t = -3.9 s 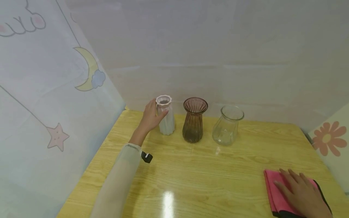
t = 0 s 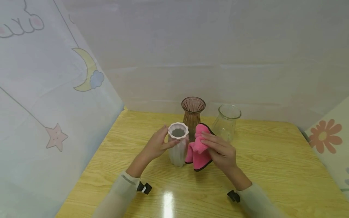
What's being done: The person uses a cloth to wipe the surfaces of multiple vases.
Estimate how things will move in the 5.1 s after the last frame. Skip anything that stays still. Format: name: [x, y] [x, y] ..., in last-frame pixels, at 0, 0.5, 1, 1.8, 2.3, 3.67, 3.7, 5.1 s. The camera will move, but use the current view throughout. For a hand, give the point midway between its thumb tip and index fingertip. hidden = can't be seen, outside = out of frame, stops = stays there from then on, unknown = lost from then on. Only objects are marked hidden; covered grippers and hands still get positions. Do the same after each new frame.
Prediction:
pink cloth with black trim: [200, 148] [194, 149] [192, 151] [197, 163] [198, 151] [195, 161] [195, 161] [192, 152]
right hand: [207, 144] [199, 145] [197, 147] [194, 160] [201, 146] [194, 158] [194, 158] [196, 146]

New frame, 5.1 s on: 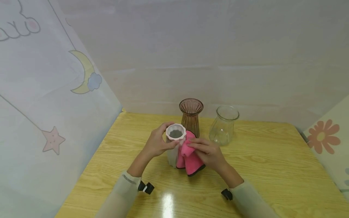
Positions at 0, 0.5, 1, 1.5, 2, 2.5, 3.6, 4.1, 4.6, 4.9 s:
pink cloth with black trim: [190, 154] [191, 159] [194, 162] [192, 150] [189, 151] [188, 154] [194, 158] [191, 149] [189, 152] [188, 155]
right hand: [194, 147] [193, 155] [194, 155] [194, 144] [193, 146] [192, 148] [194, 152] [192, 142] [192, 147] [192, 149]

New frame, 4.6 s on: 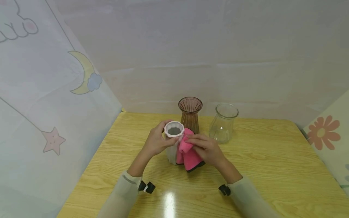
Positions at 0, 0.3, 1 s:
pink cloth with black trim: [189, 150] [188, 154] [190, 161]
right hand: [192, 145] [191, 148] [190, 156]

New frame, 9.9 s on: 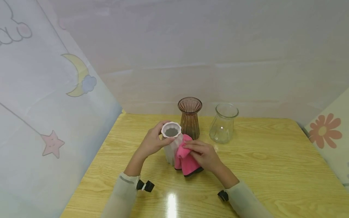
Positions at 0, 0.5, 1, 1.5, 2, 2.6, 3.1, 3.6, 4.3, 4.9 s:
pink cloth with black trim: [187, 156] [190, 161] [191, 149] [186, 150] [185, 154] [188, 159] [191, 155] [187, 148] [184, 156] [188, 162]
right hand: [189, 150] [189, 156] [193, 143] [188, 143] [189, 148] [188, 154] [191, 150] [187, 142] [188, 150] [187, 156]

